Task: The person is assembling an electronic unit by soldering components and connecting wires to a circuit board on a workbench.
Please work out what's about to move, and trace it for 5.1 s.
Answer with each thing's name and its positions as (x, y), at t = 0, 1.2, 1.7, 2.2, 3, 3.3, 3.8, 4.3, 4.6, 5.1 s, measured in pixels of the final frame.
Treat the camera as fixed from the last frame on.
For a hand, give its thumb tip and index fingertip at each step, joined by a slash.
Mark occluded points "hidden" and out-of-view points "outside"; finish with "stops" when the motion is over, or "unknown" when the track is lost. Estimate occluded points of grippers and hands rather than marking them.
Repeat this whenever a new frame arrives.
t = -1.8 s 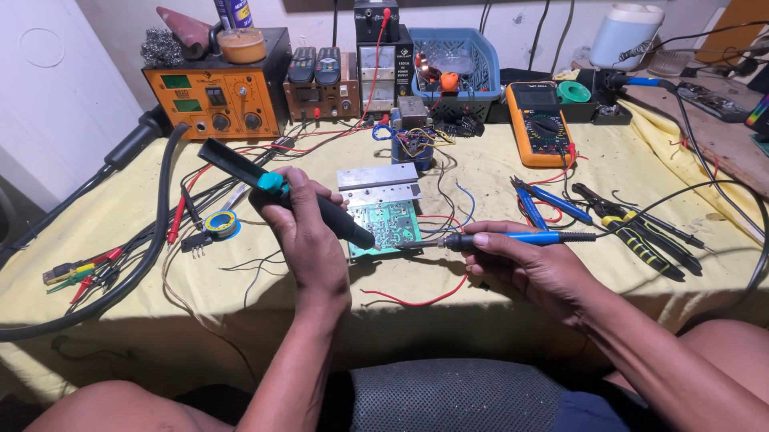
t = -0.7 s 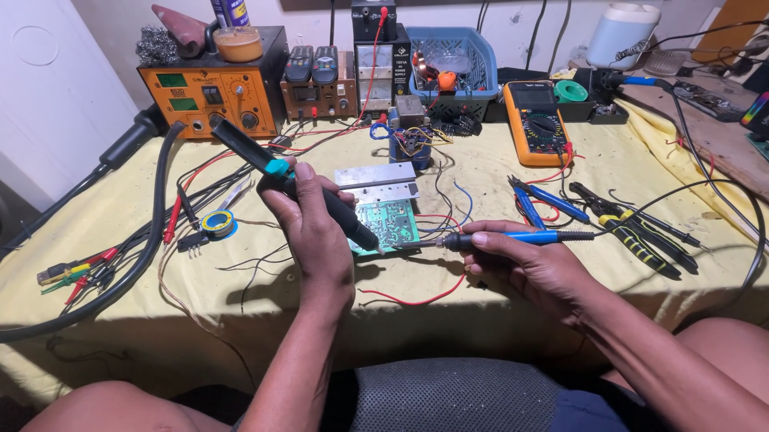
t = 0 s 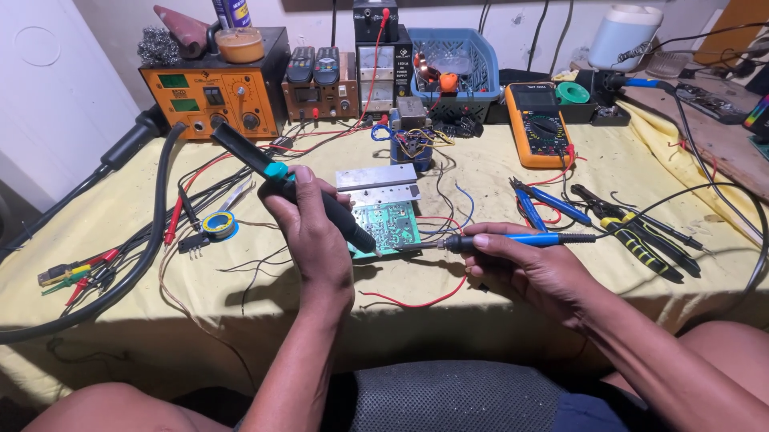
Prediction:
black and teal desoldering pump: (298, 190) (314, 177) (340, 174) (329, 158) (337, 221) (345, 224) (342, 225) (342, 237) (325, 215) (318, 192)
blue-handled soldering iron: (505, 241) (506, 242) (506, 241) (525, 233) (526, 235) (525, 235) (524, 235) (522, 236) (518, 240) (508, 243)
left hand: (299, 173)/(298, 179) (319, 153)/(320, 164) (351, 155)/(351, 164) (340, 133)/(324, 108) (314, 146)/(344, 178) (344, 163)/(362, 197) (345, 142)/(349, 181) (297, 136)/(346, 198) (324, 151)/(335, 182) (341, 175)/(312, 169)
right hand: (474, 243)/(464, 231) (475, 243)/(465, 232) (472, 243)/(463, 232) (506, 229)/(494, 217) (509, 229)/(494, 218) (509, 228)/(496, 218) (509, 227)/(492, 219) (505, 228)/(489, 220) (495, 233)/(481, 225) (478, 243)/(468, 232)

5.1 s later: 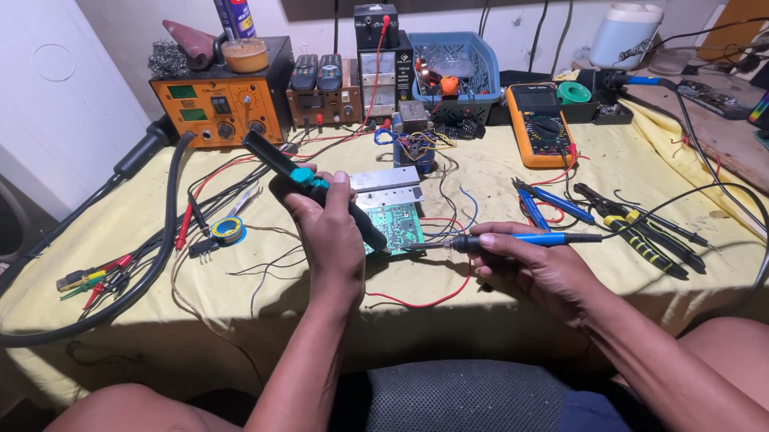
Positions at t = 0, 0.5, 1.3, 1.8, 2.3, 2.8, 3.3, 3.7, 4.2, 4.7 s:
black and teal desoldering pump: (322, 194) (321, 193) (319, 194) (319, 194) (317, 194) (324, 192) (328, 185) (341, 183) (340, 173) (348, 209)
left hand: (344, 178)/(316, 172) (342, 176)/(314, 168) (340, 176)/(310, 165) (339, 176)/(309, 163) (337, 178)/(307, 167) (329, 168)/(312, 161) (336, 158)/(325, 164) (353, 159)/(343, 165) (328, 115)/(352, 153) (333, 166)/(366, 179)
right hand: (480, 242)/(471, 231) (480, 241)/(470, 231) (482, 238)/(471, 231) (483, 237)/(472, 230) (487, 231)/(476, 229) (487, 230)/(475, 229) (487, 230)/(474, 228) (487, 231)/(474, 228) (500, 223)/(485, 220) (497, 228)/(482, 224)

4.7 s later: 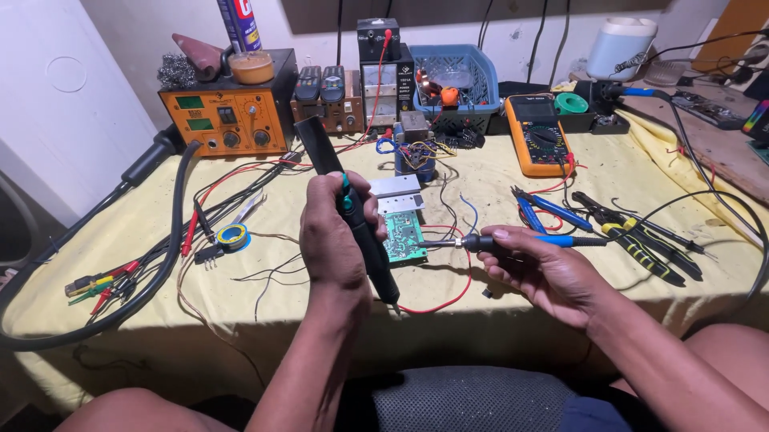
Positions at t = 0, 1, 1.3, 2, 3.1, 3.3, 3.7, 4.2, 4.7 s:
black and teal desoldering pump: (352, 216) (336, 233) (328, 229) (307, 216) (317, 206) stops
blue-handled soldering iron: (518, 242) (529, 246) (503, 281) (533, 252) (507, 236) stops
left hand: (338, 174)/(369, 187) (260, 169)/(327, 198) (238, 179)/(307, 198) (195, 155)/(288, 179) (314, 166)/(321, 187) stops
right hand: (496, 235)/(482, 231) (490, 242)/(480, 225) (441, 296)/(457, 274) (514, 256)/(499, 203) (485, 229)/(473, 231) stops

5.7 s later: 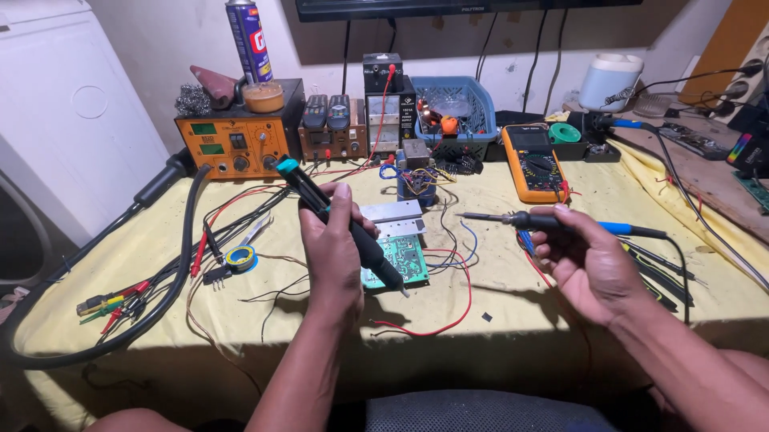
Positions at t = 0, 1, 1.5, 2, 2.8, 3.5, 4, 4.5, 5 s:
black and teal desoldering pump: (345, 228) (346, 213) (294, 180) (308, 166) (333, 199) (347, 286) (464, 247) (479, 245) (471, 243)
blue-handled soldering iron: (565, 224) (726, 76) (678, 87) (648, 93) stops
potentiometer with thin wires: hidden hidden hidden (328, 274) (328, 274) (328, 274) (328, 274) (330, 277) (346, 282)
left hand: (344, 184)/(340, 188) (355, 170)/(350, 173) (261, 132)/(300, 176) (275, 156)/(296, 166) (321, 173)/(320, 183) (333, 258)/(353, 264) (396, 260)/(392, 253) (308, 279)/(309, 279) (324, 261)/(328, 259)
right hand: (557, 210)/(533, 210) (738, 80)/(728, 77) unknown

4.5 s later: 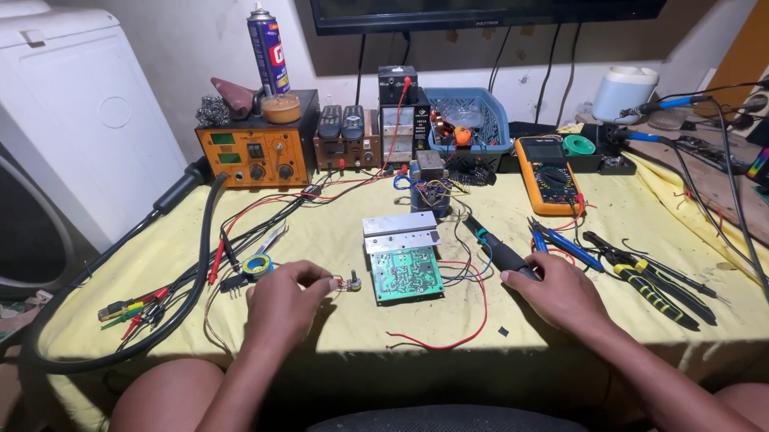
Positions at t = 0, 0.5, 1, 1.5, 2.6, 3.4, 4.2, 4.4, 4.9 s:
green circuit board with heatsink: (404, 259) (404, 259) (404, 259) (404, 259) (404, 259) (404, 259) (404, 261) (407, 252) (406, 214)
potentiometer with thin wires: (350, 283) (367, 289) (423, 303) (436, 311) (436, 314) (440, 314) (442, 315) (441, 314) (437, 269)
left hand: (330, 285)/(330, 285) (349, 268)/(352, 266) (390, 288)/(391, 290) (381, 306)/(387, 301) (382, 270)/(381, 252) (409, 272)/(401, 242) (390, 289)/(370, 261) (397, 287)/(381, 249) (387, 212)/(384, 207)
right hand: (505, 277)/(521, 273) (501, 270)/(515, 248) (417, 308)/(411, 293) (436, 318)/(429, 288) (442, 303)/(421, 275) (433, 282)/(425, 275) (446, 269)/(443, 273) (450, 252)/(447, 256) (450, 209)/(445, 210)

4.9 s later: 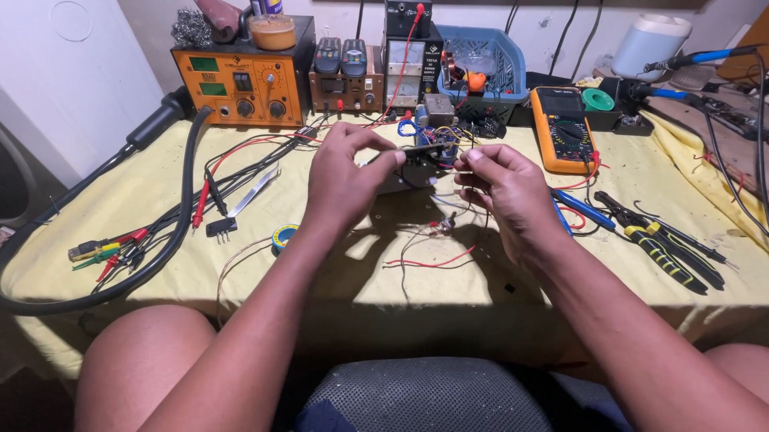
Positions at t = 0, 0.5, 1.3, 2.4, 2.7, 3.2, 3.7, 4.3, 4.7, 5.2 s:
green circuit board with heatsink: (415, 162) (388, 171) (381, 179) (382, 178) (383, 178) (384, 179) (386, 180) (389, 182) stops
left hand: (397, 156)/(392, 150) (361, 133)/(355, 146) (356, 136)/(358, 143) (362, 137)/(363, 141) (367, 138)/(367, 140) (369, 138)/(369, 139) (374, 143)/(373, 141) (377, 148)/(376, 143) (379, 148)/(378, 143) (384, 148)/(381, 141)
right hand: (468, 155)/(462, 158) (433, 153)/(433, 144) (404, 138)/(397, 135) (400, 144)/(393, 140) (404, 144)/(396, 145) (400, 144)/(393, 138) (409, 138)/(399, 140) (413, 142)/(398, 147) (415, 139)/(402, 141) (408, 138)/(402, 138)

